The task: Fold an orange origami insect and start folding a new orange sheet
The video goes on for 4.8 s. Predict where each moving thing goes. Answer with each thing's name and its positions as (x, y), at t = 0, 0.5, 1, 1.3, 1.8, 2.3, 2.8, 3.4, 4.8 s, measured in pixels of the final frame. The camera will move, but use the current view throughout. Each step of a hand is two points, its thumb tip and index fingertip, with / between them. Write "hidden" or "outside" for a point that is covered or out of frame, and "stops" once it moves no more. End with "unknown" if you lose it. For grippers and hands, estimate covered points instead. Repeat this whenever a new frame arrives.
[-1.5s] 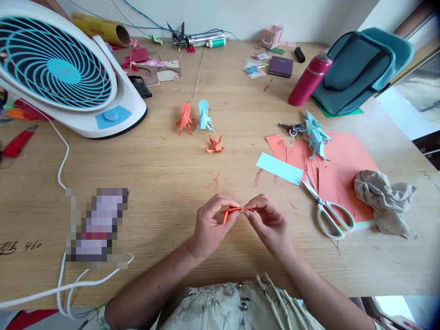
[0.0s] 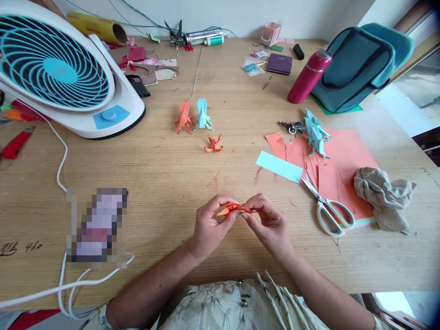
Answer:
left hand: (239, 210)/(237, 207) (239, 214)/(236, 207) (239, 213)/(232, 204) (241, 213)/(234, 207) (238, 209)/(236, 204) (237, 207)/(237, 197) (234, 204)/(236, 204) (237, 208)/(229, 200) (228, 207)/(236, 207)

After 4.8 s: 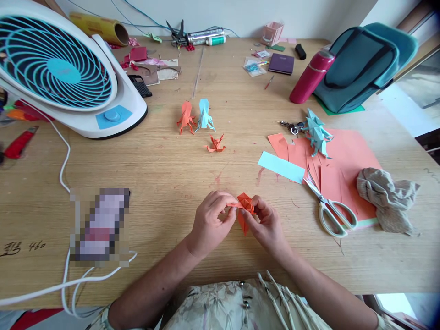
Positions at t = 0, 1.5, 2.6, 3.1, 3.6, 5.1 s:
right hand: (242, 209)/(248, 216) (241, 212)/(240, 209) stops

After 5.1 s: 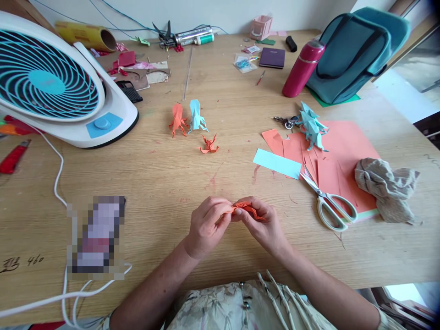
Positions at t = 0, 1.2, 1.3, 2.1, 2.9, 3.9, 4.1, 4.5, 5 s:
left hand: (229, 211)/(233, 212) (230, 211)/(236, 214) (230, 211)/(236, 214) (228, 206)/(233, 210) (233, 217)/(231, 222) (235, 218)/(233, 221) (236, 216)/(234, 220) stops

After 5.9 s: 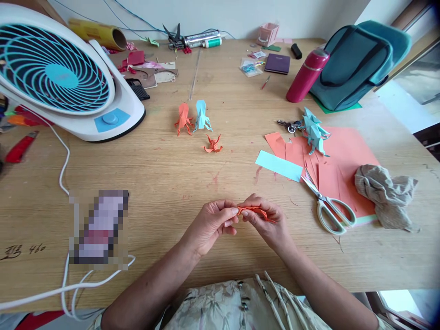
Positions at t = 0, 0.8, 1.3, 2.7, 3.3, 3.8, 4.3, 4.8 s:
left hand: (241, 210)/(238, 214) (243, 212)/(240, 213) (244, 210)/(235, 209) (240, 213)/(244, 214) (241, 212)/(245, 210) (243, 213)/(249, 210) (240, 214)/(245, 213) (240, 216)/(247, 215)
right hand: (242, 212)/(239, 211) (241, 214)/(239, 212) (240, 213)/(238, 212) (246, 210)/(243, 210) (247, 208)/(244, 211) (247, 208)/(246, 214) stops

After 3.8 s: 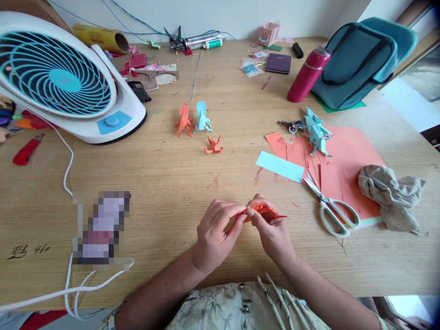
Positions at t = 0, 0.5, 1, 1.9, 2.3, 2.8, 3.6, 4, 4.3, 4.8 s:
left hand: (243, 215)/(248, 212) (240, 216)/(245, 215) (239, 217)/(246, 217) (238, 217)/(243, 218) (240, 218)/(245, 219) (239, 217)/(247, 218) (239, 219)/(245, 220) stops

